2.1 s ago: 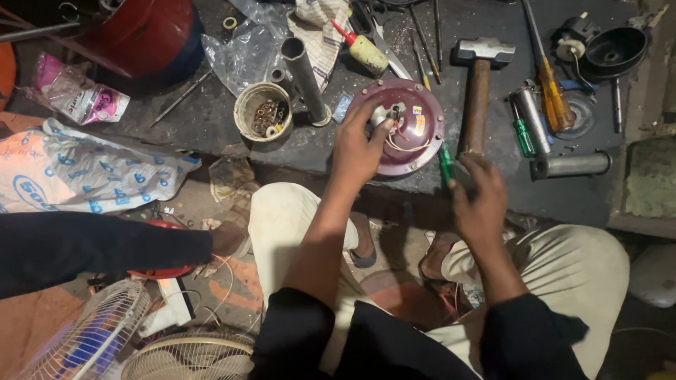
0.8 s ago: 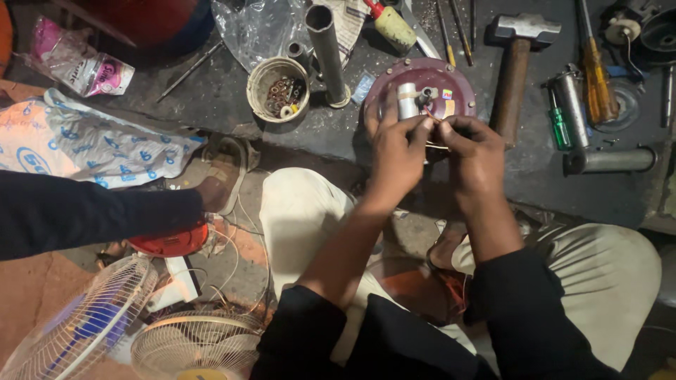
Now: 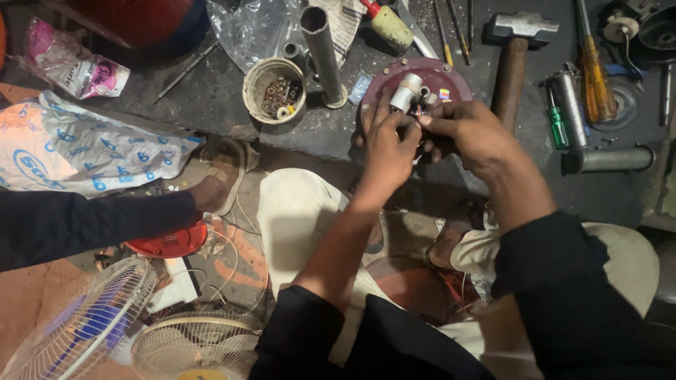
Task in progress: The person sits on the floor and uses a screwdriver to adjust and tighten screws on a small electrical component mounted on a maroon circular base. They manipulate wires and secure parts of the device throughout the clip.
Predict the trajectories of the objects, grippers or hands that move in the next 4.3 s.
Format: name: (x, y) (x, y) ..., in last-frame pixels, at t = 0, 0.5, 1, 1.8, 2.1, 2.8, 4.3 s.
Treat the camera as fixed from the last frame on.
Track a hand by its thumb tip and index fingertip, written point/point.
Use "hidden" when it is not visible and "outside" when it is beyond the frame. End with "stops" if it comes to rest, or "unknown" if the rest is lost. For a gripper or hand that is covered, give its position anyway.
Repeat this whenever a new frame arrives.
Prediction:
maroon fan motor with capacitor and wires: (417, 106) (426, 66) (441, 22) outside outside outside hidden
left hand: (426, 117)/(420, 117) (428, 63)/(426, 80) (435, 41)/(437, 48) outside outside outside unknown
right hand: (399, 107)/(396, 115) (417, 50)/(414, 52) (437, 59)/(442, 25) outside outside outside unknown

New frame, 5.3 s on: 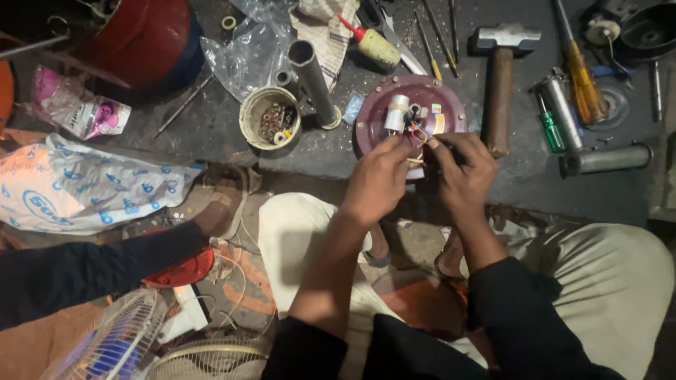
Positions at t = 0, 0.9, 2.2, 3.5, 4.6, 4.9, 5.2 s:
maroon fan motor with capacitor and wires: (410, 123) (411, 117) (414, 92) (418, 83) (398, 181) stops
left hand: (406, 161)/(413, 148) (416, 142)/(416, 136) (417, 119)/(417, 115) (417, 112)/(421, 104) (402, 210)/(400, 201) (398, 206)/(401, 199) (406, 205)/(407, 198)
right hand: (430, 135)/(437, 128) (424, 147)/(430, 136) (430, 124)/(439, 103) (431, 124)/(440, 106) (411, 192)/(413, 185) (420, 194)/(424, 189) (416, 217)/(411, 203)

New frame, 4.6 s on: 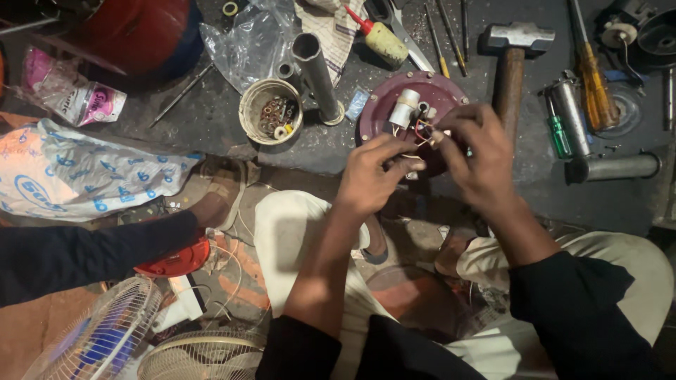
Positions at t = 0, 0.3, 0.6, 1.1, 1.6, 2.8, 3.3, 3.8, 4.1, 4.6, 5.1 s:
left hand: (415, 165)/(414, 153) (410, 161)/(414, 152) (420, 160)/(423, 151) (414, 162)/(417, 154) (418, 158)/(422, 155) (422, 146)/(423, 138) (422, 147)/(425, 143) (421, 143)/(425, 137) (416, 136)/(411, 123) (419, 133)/(418, 128) (414, 138)/(412, 132)
right hand: (434, 132)/(437, 120) (443, 142)/(449, 135) (433, 177)/(430, 155) (435, 176)/(423, 162) (433, 160)/(438, 148) (440, 147)/(429, 150) (435, 146)/(441, 139) (431, 144)/(438, 135) (451, 125)/(446, 127) (434, 129)/(441, 115) (428, 132)/(434, 118)

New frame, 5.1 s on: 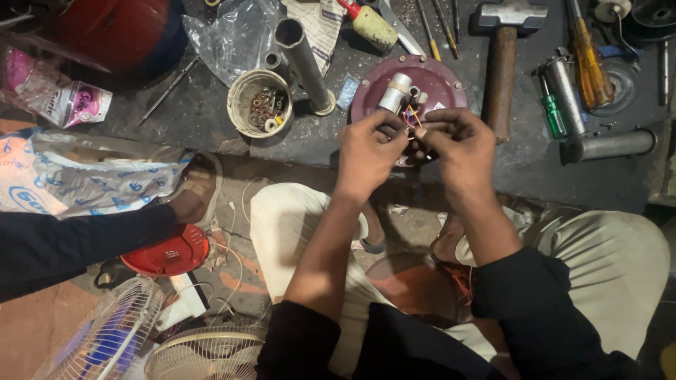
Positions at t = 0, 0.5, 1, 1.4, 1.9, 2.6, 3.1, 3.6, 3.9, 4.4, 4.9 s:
maroon fan motor with capacitor and wires: (408, 107) (409, 100) (415, 69) (413, 79) (414, 65) (419, 62) (429, 27) outside outside outside outside
small green-handled screwdriver: (551, 112) (551, 112) (551, 112) (551, 112) (551, 112) (551, 112) (641, 11) (509, 6) outside outside outside
shiny metal cylinder: (565, 96) (565, 96) (565, 96) (565, 96) (565, 96) (565, 96) outside hidden hidden hidden hidden
left hand: (405, 132)/(403, 127) (407, 134)/(403, 125) (413, 105)/(428, 78) (415, 93)/(417, 85) (412, 82)/(409, 77) (414, 77)/(410, 72) (420, 40)/(419, 32) outside outside outside outside
right hand: (418, 127)/(423, 113) (417, 125)/(422, 110) (440, 91)/(439, 71) (489, 84)/(498, 66) (478, 133)/(495, 86) (537, 90)/(558, 63) (631, 6)/outside (477, 38)/(488, 11) (473, 16)/outside outside outside

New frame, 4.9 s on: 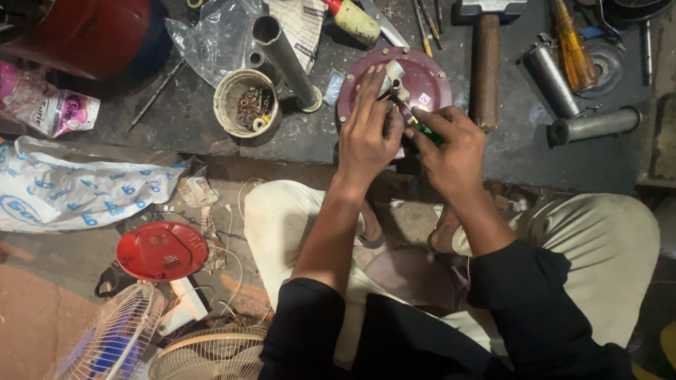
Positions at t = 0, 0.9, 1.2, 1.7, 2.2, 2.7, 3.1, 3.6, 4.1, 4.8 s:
maroon fan motor with capacitor and wires: (394, 101) (398, 79) (401, 65) (404, 46) (401, 31) (396, 39) (399, 21) (402, 1) (401, 7) (405, 14)
small green-handled screwdriver: (423, 128) (429, 111) (432, 103) (445, 89) (449, 44) (443, 51) (449, 34) (453, 20) (453, 31) (457, 28)
left hand: (393, 107)/(390, 101) (397, 83)/(394, 72) (399, 70)/(395, 63) (400, 54)/(399, 42) (399, 45)/(397, 36) (406, 42)/(396, 42) (408, 22)/(397, 29) outside/(400, 0) (401, 6)/outside (405, 34)/(395, 20)
right hand: (411, 131)/(418, 111) (417, 113)/(424, 89) (422, 102)/(429, 76) (432, 78)/(444, 67) (415, 36)/outside (413, 33)/outside (416, 12)/outside outside outside (421, 4)/outside

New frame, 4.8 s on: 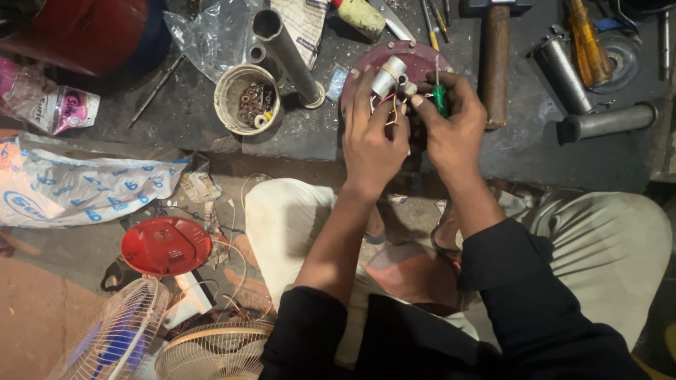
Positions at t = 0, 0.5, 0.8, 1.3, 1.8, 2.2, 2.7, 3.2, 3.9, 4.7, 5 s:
maroon fan motor with capacitor and wires: (399, 96) (394, 103) (392, 110) (389, 109) (381, 137) (378, 139) (379, 134) stops
small green-handled screwdriver: (439, 95) (430, 103) (425, 113) (448, 131) (417, 162) (411, 160) (413, 157) (415, 155) (409, 151) (410, 154) (405, 150)
left hand: (399, 108)/(392, 98) (395, 110)/(390, 104) (394, 110)/(391, 102) (397, 117)/(387, 110) (373, 153)/(372, 111) (366, 143)/(375, 109) (371, 138)/(375, 110) (363, 139)/(376, 109) (363, 139)/(379, 108) (373, 135)/(379, 104) (370, 135)/(380, 97)
right hand: (410, 91)/(428, 69) (400, 96)/(417, 74) (397, 105)/(411, 84) (432, 127)/(443, 107) (405, 162)/(412, 152) (401, 161)/(406, 150) (402, 155)/(406, 143) (404, 151)/(409, 142) (400, 147)/(406, 142) (394, 152)/(405, 143) (400, 144)/(402, 144)

